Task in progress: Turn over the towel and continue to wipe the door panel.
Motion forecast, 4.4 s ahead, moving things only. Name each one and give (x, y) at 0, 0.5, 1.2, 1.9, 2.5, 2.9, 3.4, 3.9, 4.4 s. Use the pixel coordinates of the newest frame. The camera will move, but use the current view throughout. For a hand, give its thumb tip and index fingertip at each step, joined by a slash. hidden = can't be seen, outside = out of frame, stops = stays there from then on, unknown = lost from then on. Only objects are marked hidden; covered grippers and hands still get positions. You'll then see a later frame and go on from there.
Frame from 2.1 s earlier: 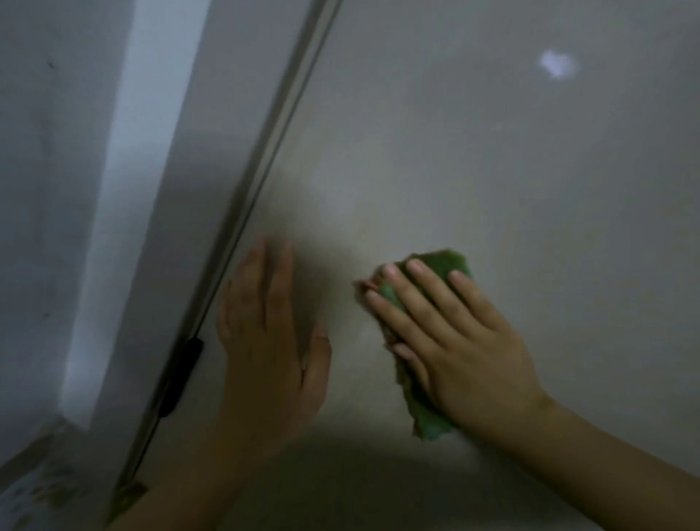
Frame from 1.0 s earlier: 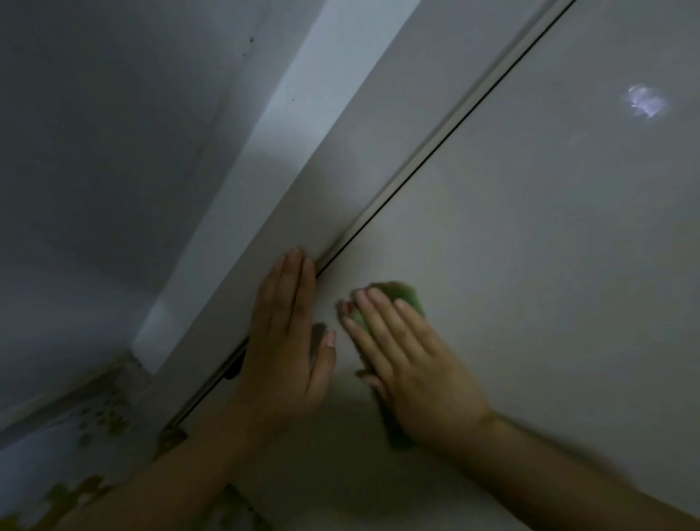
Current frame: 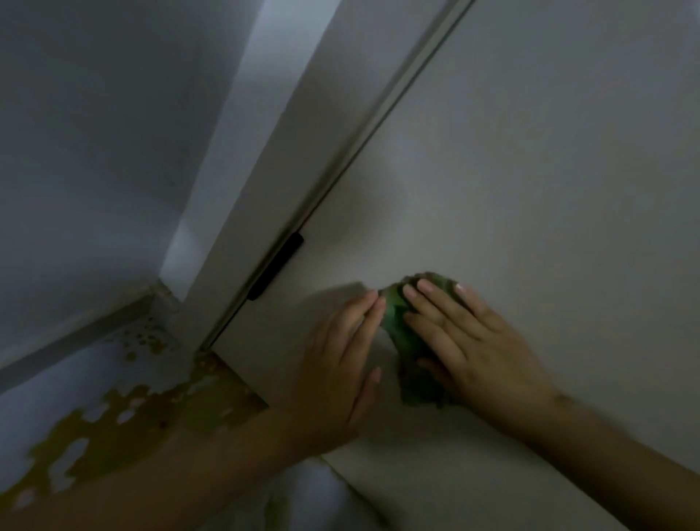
green and red towel: (421, 337) (425, 335) (422, 316) (642, 365) (560, 483) (657, 519) outside outside outside
left hand: (379, 356)/(379, 295) (469, 364)/(441, 305) (445, 333)/(464, 287) (632, 406)/(695, 380) (549, 503)/(596, 519) outside outside outside outside
right hand: (431, 347)/(415, 299) (514, 371)/(498, 330) (513, 444)/(508, 392) outside/(607, 500) outside outside outside outside outside

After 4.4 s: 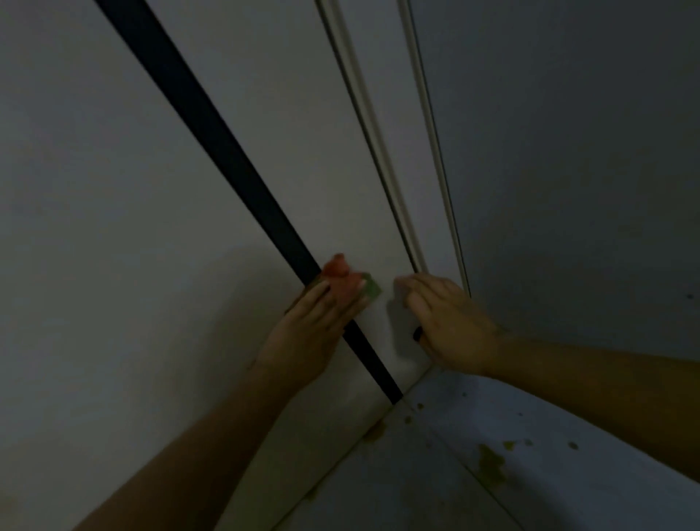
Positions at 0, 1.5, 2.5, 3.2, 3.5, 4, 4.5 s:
green and red towel: (334, 298) (156, 392) (200, 328) (242, 429) (100, 434) outside outside
left hand: (338, 319)/(368, 285) (187, 398)/(182, 357) (232, 328)/(218, 289) (237, 453)/(262, 409) (132, 435)/(121, 394) (23, 485)/outside outside
right hand: (433, 337)/(409, 297) (359, 390)/(307, 353) (366, 355)/(338, 307) (356, 380)/(308, 341) (258, 418)/(200, 374) (196, 462)/(144, 410) (81, 524)/outside

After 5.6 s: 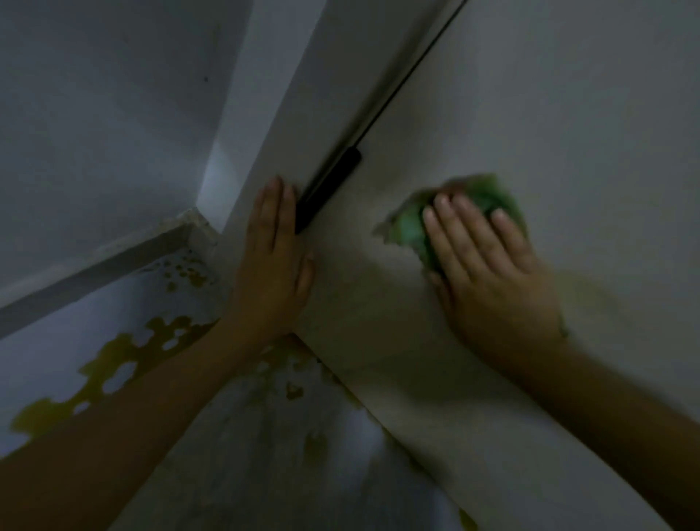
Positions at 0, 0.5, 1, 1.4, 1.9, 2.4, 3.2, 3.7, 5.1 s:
green and red towel: (470, 243) (380, 302) (345, 320) (304, 297) (354, 345) (411, 400) (422, 398) (454, 399) (602, 341)
left hand: (307, 245)/(281, 185) (265, 253)/(268, 202) (263, 246)/(267, 207) (261, 250)/(266, 209) (269, 295)/(265, 242) (299, 317)/(289, 269) (328, 317)/(297, 274) (329, 317)/(298, 278) (389, 322)/(314, 279)
right hand: (437, 253)/(441, 194) (383, 324)/(346, 293) (328, 348)/(297, 323) (273, 328)/(242, 298) (341, 373)/(309, 346) (396, 415)/(364, 392) (407, 420)/(380, 390) (459, 413)/(428, 381) (556, 337)/(579, 291)

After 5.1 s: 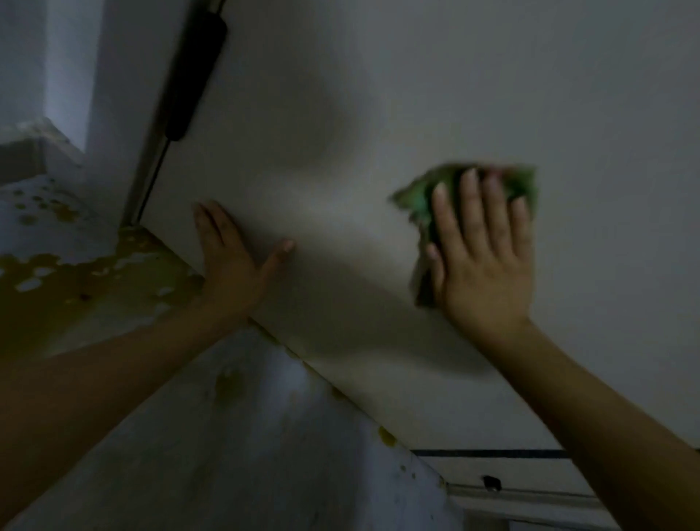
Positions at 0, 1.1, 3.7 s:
green and red towel: (470, 224) (320, 314) hidden
left hand: (290, 240)/(208, 202) (252, 255)/(212, 224) (343, 312)/(278, 276)
right hand: (436, 230)/(450, 177) (313, 330)/(282, 307) unknown

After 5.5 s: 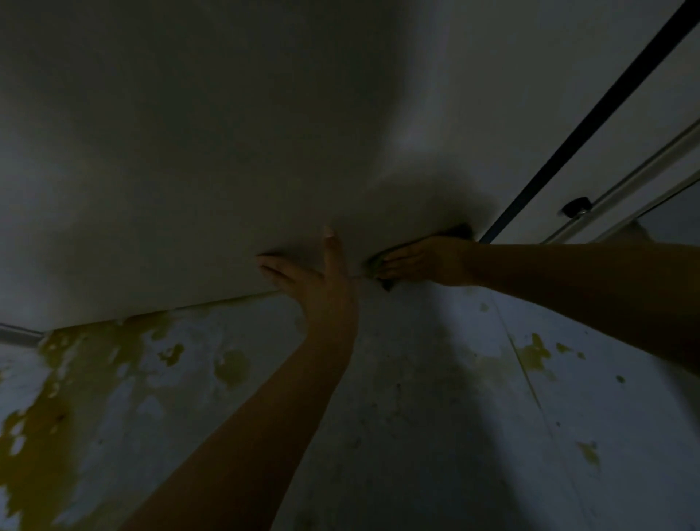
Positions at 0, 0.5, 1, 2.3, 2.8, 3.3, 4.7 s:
green and red towel: hidden hidden (530, 313) (517, 268) (519, 247) (546, 214) (452, 150)

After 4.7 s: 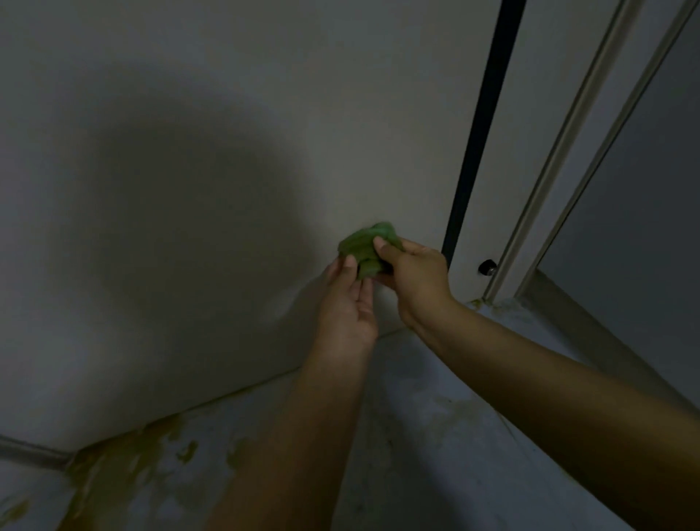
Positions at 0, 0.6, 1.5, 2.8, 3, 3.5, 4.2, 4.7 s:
green and red towel: (370, 250) (439, 271) (421, 374) outside hidden hidden hidden hidden
left hand: (353, 260)/(352, 247) (422, 281)/(412, 270) (391, 361)/(390, 367) outside unknown
right hand: (375, 242)/(370, 240) (446, 265)/(429, 254) (430, 346)/(412, 348) outside unknown

